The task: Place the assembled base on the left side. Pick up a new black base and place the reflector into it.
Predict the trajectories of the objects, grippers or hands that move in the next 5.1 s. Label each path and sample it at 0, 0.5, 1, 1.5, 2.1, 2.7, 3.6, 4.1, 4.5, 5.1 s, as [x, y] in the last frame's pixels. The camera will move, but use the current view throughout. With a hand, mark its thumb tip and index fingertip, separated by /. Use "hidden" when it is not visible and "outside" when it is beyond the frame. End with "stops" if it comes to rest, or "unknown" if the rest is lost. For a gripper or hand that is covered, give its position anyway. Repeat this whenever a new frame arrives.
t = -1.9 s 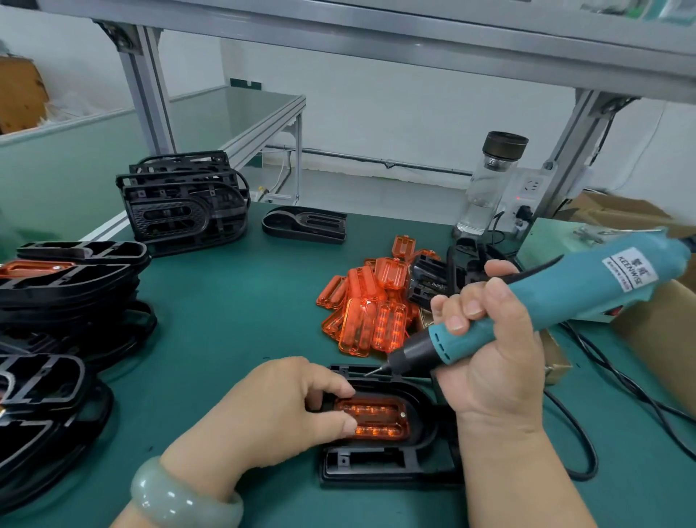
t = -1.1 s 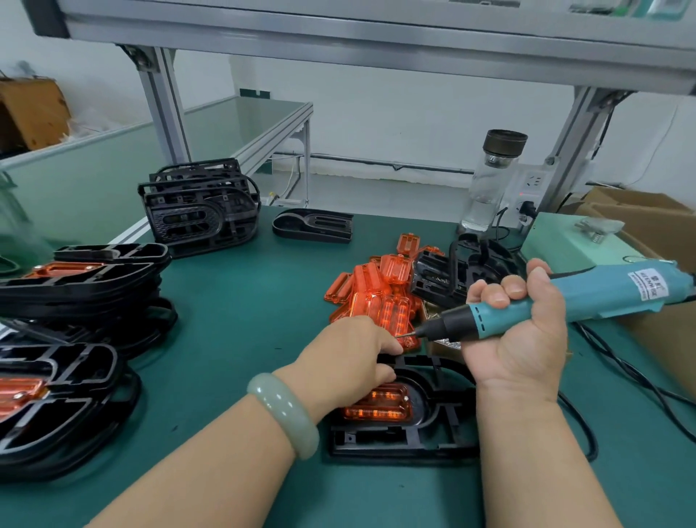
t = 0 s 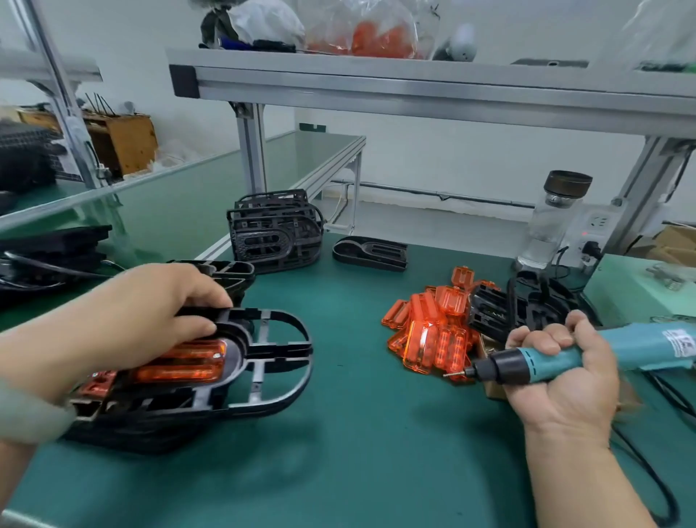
teal electric screwdriver: [593, 353] [572, 352] [569, 352] [567, 350] [563, 349] [561, 341] [562, 342] [567, 347] [574, 350] [579, 349]
black plastic base with orange reflector: [207, 365] [143, 362] [143, 364] [183, 344] stops
black plastic base: [371, 253] [371, 253] [371, 253] [371, 253] [371, 253] [371, 253] [360, 267] [341, 290] [338, 311] [343, 313]
left hand: [213, 332]/[241, 310] [148, 336]/[172, 323] [151, 337]/[170, 321] [230, 317]/[241, 312] [373, 323]/[380, 318] [367, 279]/[365, 256] [355, 279]/[354, 270] [335, 302]/[331, 297] [352, 325]/[338, 305] [379, 311]/[380, 316]
right hand: [574, 317]/[579, 323] [557, 319]/[562, 320] [553, 319]/[558, 319] [551, 318]/[556, 318] [539, 319]/[544, 315] [538, 323]/[540, 312] [531, 321]/[532, 312] [540, 323]/[544, 316] [553, 322]/[556, 318] [556, 321]/[559, 317]

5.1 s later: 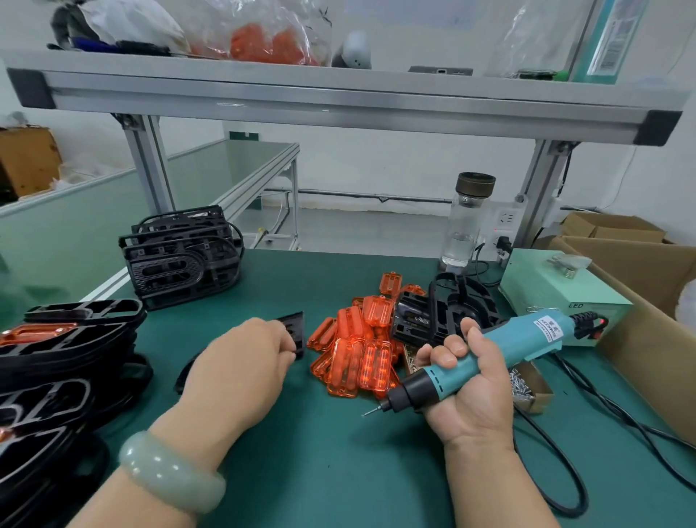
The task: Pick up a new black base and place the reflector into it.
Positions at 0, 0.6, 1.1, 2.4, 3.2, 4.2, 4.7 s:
teal electric screwdriver: [489, 353] [496, 355] [502, 355] [507, 356] [494, 354] stops
black plastic base: [252, 346] [287, 364] [295, 411] [346, 445] stops
orange reflector: [345, 367] [345, 367] [345, 367] [345, 367] [318, 339] [331, 366] [301, 361]
left hand: [293, 339]/[294, 345] [221, 343]/[240, 348] [214, 380]/[239, 407] [367, 503]/[349, 390] [324, 344]/[308, 355] [329, 397]/[327, 343] [296, 366]/[295, 331]
right hand: [467, 327]/[470, 322] [475, 328]/[477, 324] [481, 326]/[482, 324] [489, 324]/[489, 323] [480, 327]/[479, 322] stops

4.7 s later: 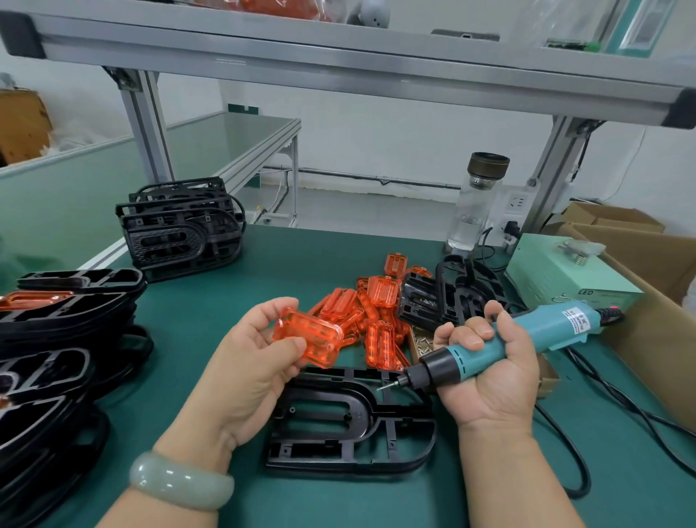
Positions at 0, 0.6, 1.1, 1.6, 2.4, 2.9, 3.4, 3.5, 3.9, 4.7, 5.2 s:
teal electric screwdriver: [508, 341] [508, 341] [507, 341] [506, 343] [505, 341] [505, 342] [506, 342] [505, 341] [509, 339] [527, 335] [519, 334]
orange reflector: [309, 337] [310, 353] [320, 386] [330, 417] [331, 414] [329, 415] [326, 416] [326, 416] [337, 420] hidden hidden
left hand: [303, 343]/[303, 307] [304, 335]/[319, 320] [320, 366]/[326, 366] [339, 384]/[337, 391] [334, 418]/[335, 405] [320, 408]/[336, 402] [316, 409]/[325, 406] [315, 412]/[324, 408] [327, 416]/[336, 420] [426, 339]/[429, 343] [434, 332]/[433, 337]
right hand: [496, 311]/[495, 307] [495, 311]/[494, 306] [497, 311]/[494, 307] [497, 312]/[494, 308] [495, 312]/[493, 307] [494, 312]/[492, 307] [495, 312]/[493, 307] [493, 311]/[491, 306] [499, 309]/[497, 303] [517, 309]/[512, 300] [513, 310]/[508, 300]

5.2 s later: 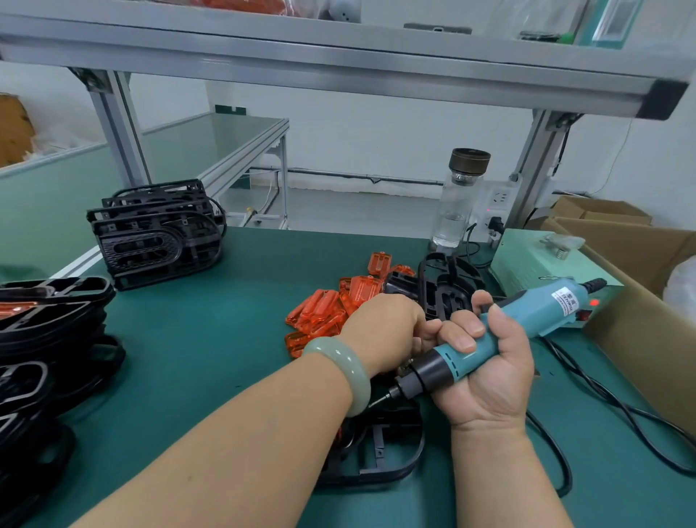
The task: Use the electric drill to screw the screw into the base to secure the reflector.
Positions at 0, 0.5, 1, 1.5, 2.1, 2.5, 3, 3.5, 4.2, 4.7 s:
teal electric screwdriver: [495, 332] [487, 332] [489, 335] [489, 342] [491, 344] [488, 343] [492, 339] [496, 338] [494, 327] [482, 313]
small silver screw: hidden hidden hidden hidden [316, 365] [326, 368] [332, 373] [333, 374] [342, 393] [357, 423]
left hand: [414, 332]/[412, 338] [389, 320]/[384, 322] [312, 350]/[320, 340] [314, 358]/[320, 372] [317, 364]/[332, 368] [323, 367]/[336, 371] [329, 370]/[338, 385] [331, 372]/[342, 371] [327, 417]/[339, 408] [336, 419]/[347, 407]
right hand: [488, 307]/[483, 298] [480, 307]/[477, 299] [477, 307]/[477, 300] [471, 305]/[475, 302] [478, 304]/[478, 307] [472, 303]/[473, 306] [472, 303]/[474, 298] [473, 303]/[478, 298] [456, 300]/[464, 297] [433, 306]/[437, 295]

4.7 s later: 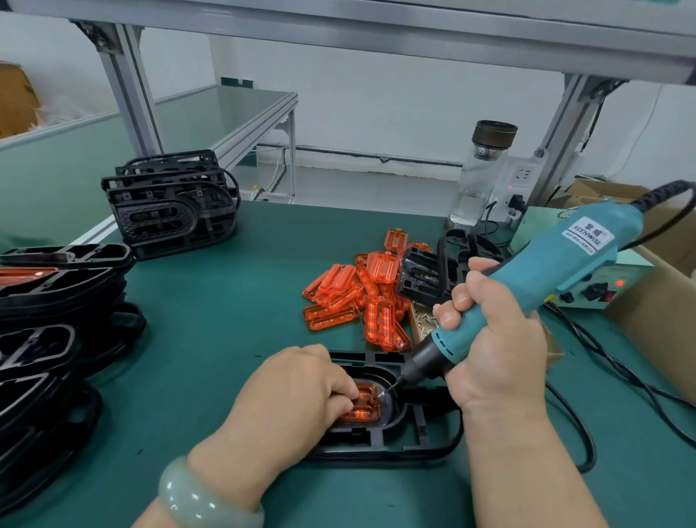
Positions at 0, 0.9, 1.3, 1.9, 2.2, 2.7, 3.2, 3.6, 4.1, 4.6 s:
teal electric screwdriver: [517, 285] [505, 280] [456, 269] [443, 264] [444, 269] [481, 280] [531, 280] [538, 282] [586, 289] [582, 282]
left hand: [358, 390]/[369, 379] [360, 388]/[371, 379] [363, 384]/[373, 373] [362, 385]/[373, 375] [362, 384]/[373, 373] [361, 385]/[371, 374] [361, 383]/[371, 373] [359, 386]/[370, 375] [396, 317]/[412, 308] [425, 335]/[447, 340]
right hand: [463, 278]/[468, 267] [440, 283]/[451, 268] [396, 283]/[400, 260] [378, 287]/[380, 263] [379, 295]/[385, 271] [404, 298]/[408, 268] [438, 293]/[451, 256] [471, 271]/[480, 249] [531, 271]/[536, 257] [527, 272]/[527, 257]

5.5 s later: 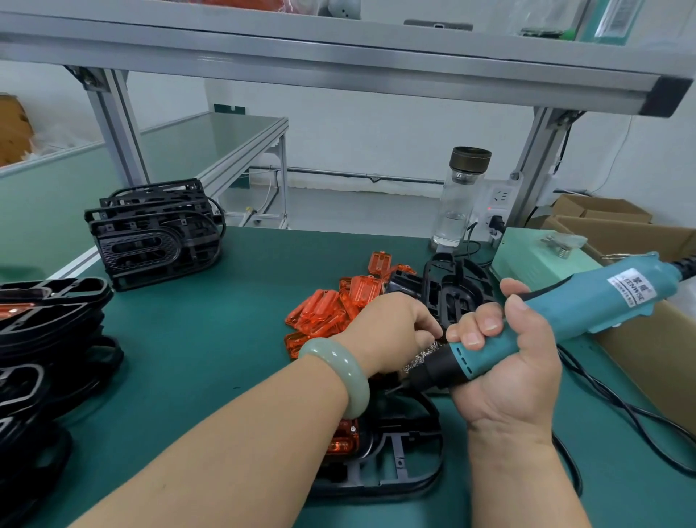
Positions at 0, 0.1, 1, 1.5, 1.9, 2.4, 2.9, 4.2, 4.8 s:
teal electric screwdriver: [549, 316] [549, 315] [507, 328] [487, 342] [487, 342] [484, 341] [484, 344] [484, 342] [490, 339]
orange reflector: [341, 438] [341, 438] [341, 438] [341, 438] [341, 438] [341, 438] [341, 438] [341, 438] [320, 434]
small silver screw: hidden hidden hidden hidden [310, 370] [318, 374] [323, 374] [317, 376] [328, 380]
left hand: [432, 328]/[442, 328] [431, 321]/[442, 321] [294, 367]/[297, 350] [308, 366]/[321, 371] [312, 371]/[324, 373] [318, 375]/[331, 379] [323, 376]/[330, 382] [313, 366]/[330, 363] [296, 447]/[301, 403]
right hand: [501, 299]/[502, 286] [501, 298]/[502, 285] [479, 295]/[479, 288] [468, 296]/[468, 309] [473, 298]/[472, 314] [470, 296]/[469, 313] [468, 298]/[468, 307] stops

